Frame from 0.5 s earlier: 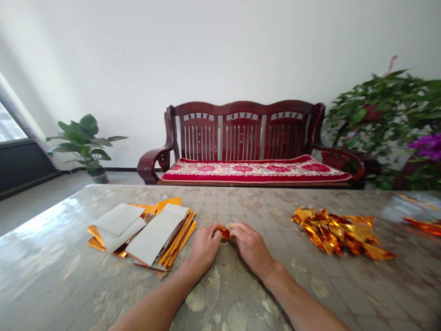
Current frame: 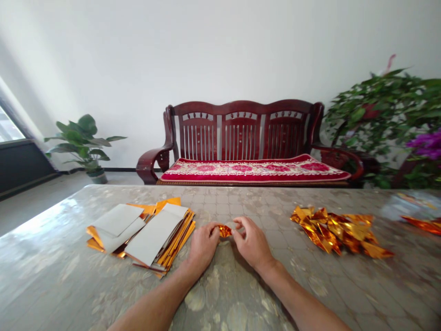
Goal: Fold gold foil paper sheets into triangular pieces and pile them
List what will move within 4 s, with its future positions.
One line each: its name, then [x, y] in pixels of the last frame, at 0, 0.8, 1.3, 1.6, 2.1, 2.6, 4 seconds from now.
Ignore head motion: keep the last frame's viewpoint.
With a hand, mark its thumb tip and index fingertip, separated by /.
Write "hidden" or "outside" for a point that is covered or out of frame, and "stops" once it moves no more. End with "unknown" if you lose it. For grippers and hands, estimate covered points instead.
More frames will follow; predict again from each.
folded gold foil piece: [224, 232] [226, 230] [227, 230] [227, 231] [226, 230] [228, 227] [396, 259]
left hand: [216, 228]/[224, 229] [220, 226]/[226, 224] [220, 227]/[226, 227] [219, 227]/[226, 228] [220, 226]/[226, 228] [219, 222]/[221, 216] [218, 228]/[220, 218]
right hand: [236, 230]/[233, 222] [235, 229]/[231, 226] [236, 227]/[230, 225] [236, 228]/[229, 226] [235, 228]/[228, 225] [237, 225]/[231, 222] [338, 209]/[350, 202]

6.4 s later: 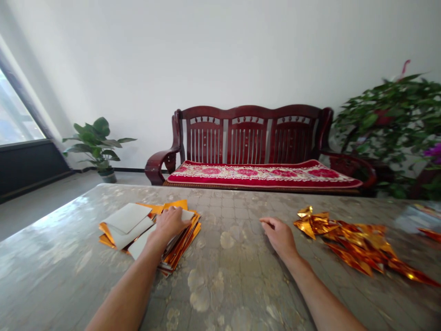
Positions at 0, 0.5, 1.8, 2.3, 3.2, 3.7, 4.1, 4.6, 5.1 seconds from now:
gold foil sheet with white back: [161, 235] [162, 235] [167, 234] [208, 228] [233, 224] stops
gold foil sheet with white back: hidden hidden [141, 251] [152, 252] stops
left hand: [190, 220]/[182, 214] [186, 220]/[182, 218] [178, 216]/[179, 219] [214, 223]/[213, 228] [236, 253]/[235, 241] [229, 236]/[228, 241] [229, 233]/[228, 240] [224, 230]/[220, 238] [224, 230]/[218, 237]
right hand: [265, 223]/[259, 220] [264, 223]/[259, 220] [265, 223]/[259, 221] [261, 226]/[254, 216] [244, 238]/[245, 243] [244, 237]/[245, 242] [244, 234]/[243, 239] [246, 232]/[246, 238] [246, 233]/[246, 237]

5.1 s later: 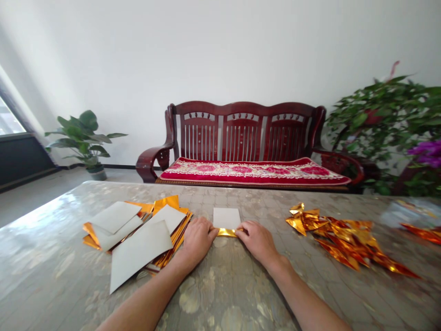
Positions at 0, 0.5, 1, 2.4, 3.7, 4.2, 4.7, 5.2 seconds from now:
left hand: [216, 228]/[210, 235] [215, 228]/[210, 234] [215, 227]/[210, 232] [216, 229]/[210, 233] [222, 236]/[228, 238] [225, 246]/[232, 242] [228, 253]/[232, 247] [237, 261]/[239, 244]
right hand: [238, 230]/[238, 234] [238, 230]/[241, 236] [238, 229]/[243, 236] [239, 230]/[242, 235] [240, 233]/[242, 236] [242, 228]/[244, 235] [245, 232]/[246, 237] [239, 226]/[237, 217]

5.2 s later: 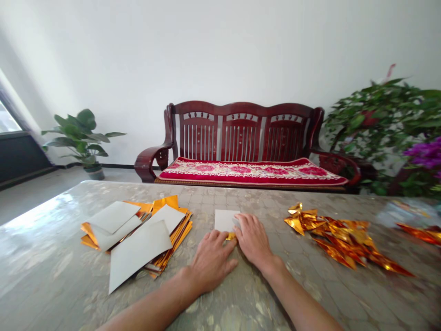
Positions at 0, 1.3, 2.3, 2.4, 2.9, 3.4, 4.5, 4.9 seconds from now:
gold foil sheet with white back: [226, 224] [219, 227] [222, 234] [225, 233] [228, 214] [227, 225] stops
left hand: [236, 261]/[237, 244] [231, 253]/[231, 255] [216, 222]/[218, 222] [215, 222]/[217, 222] [219, 229]/[222, 227] [220, 233]/[219, 239] [217, 233]/[214, 232] [217, 233]/[213, 230]
right hand: [238, 226]/[236, 217] [241, 226]/[242, 225] [231, 233]/[230, 228] [236, 227]/[233, 227] [239, 228]/[233, 226] [234, 235]/[234, 241] [236, 233]/[234, 233] [236, 233]/[235, 234]

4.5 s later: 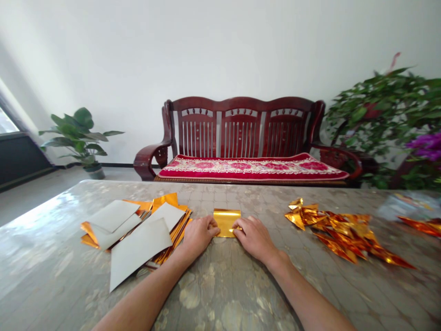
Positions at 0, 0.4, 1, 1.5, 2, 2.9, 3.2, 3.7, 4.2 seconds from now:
left hand: [217, 229]/[214, 229] [218, 229]/[214, 227] [217, 230]/[215, 228] [220, 243]/[225, 241] [213, 242]/[215, 243] [215, 231]/[213, 225] [217, 232]/[215, 223] [219, 234]/[220, 235] [217, 232]/[218, 233]
right hand: [236, 229]/[234, 229] [236, 229]/[235, 230] [237, 230]/[237, 230] [236, 230]/[232, 233] [242, 229]/[240, 231] [240, 229]/[240, 232] [240, 229]/[240, 232] [243, 227]/[244, 227] [238, 230]/[237, 228]

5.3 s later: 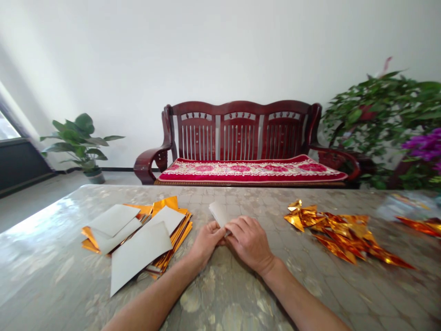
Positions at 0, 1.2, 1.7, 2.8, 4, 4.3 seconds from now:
gold foil sheet with white back: [220, 217] [229, 223] [230, 225] [227, 230] stops
left hand: [232, 227]/[229, 230] [223, 232]/[220, 234] [225, 235]/[221, 238] [220, 232]/[219, 234] [227, 241]/[231, 242] [225, 244]/[230, 244]
right hand: [226, 235]/[226, 229] [243, 233]/[237, 232] [235, 236]/[233, 237] [239, 233]/[237, 236] [239, 232]/[236, 230] [234, 236]/[233, 239]

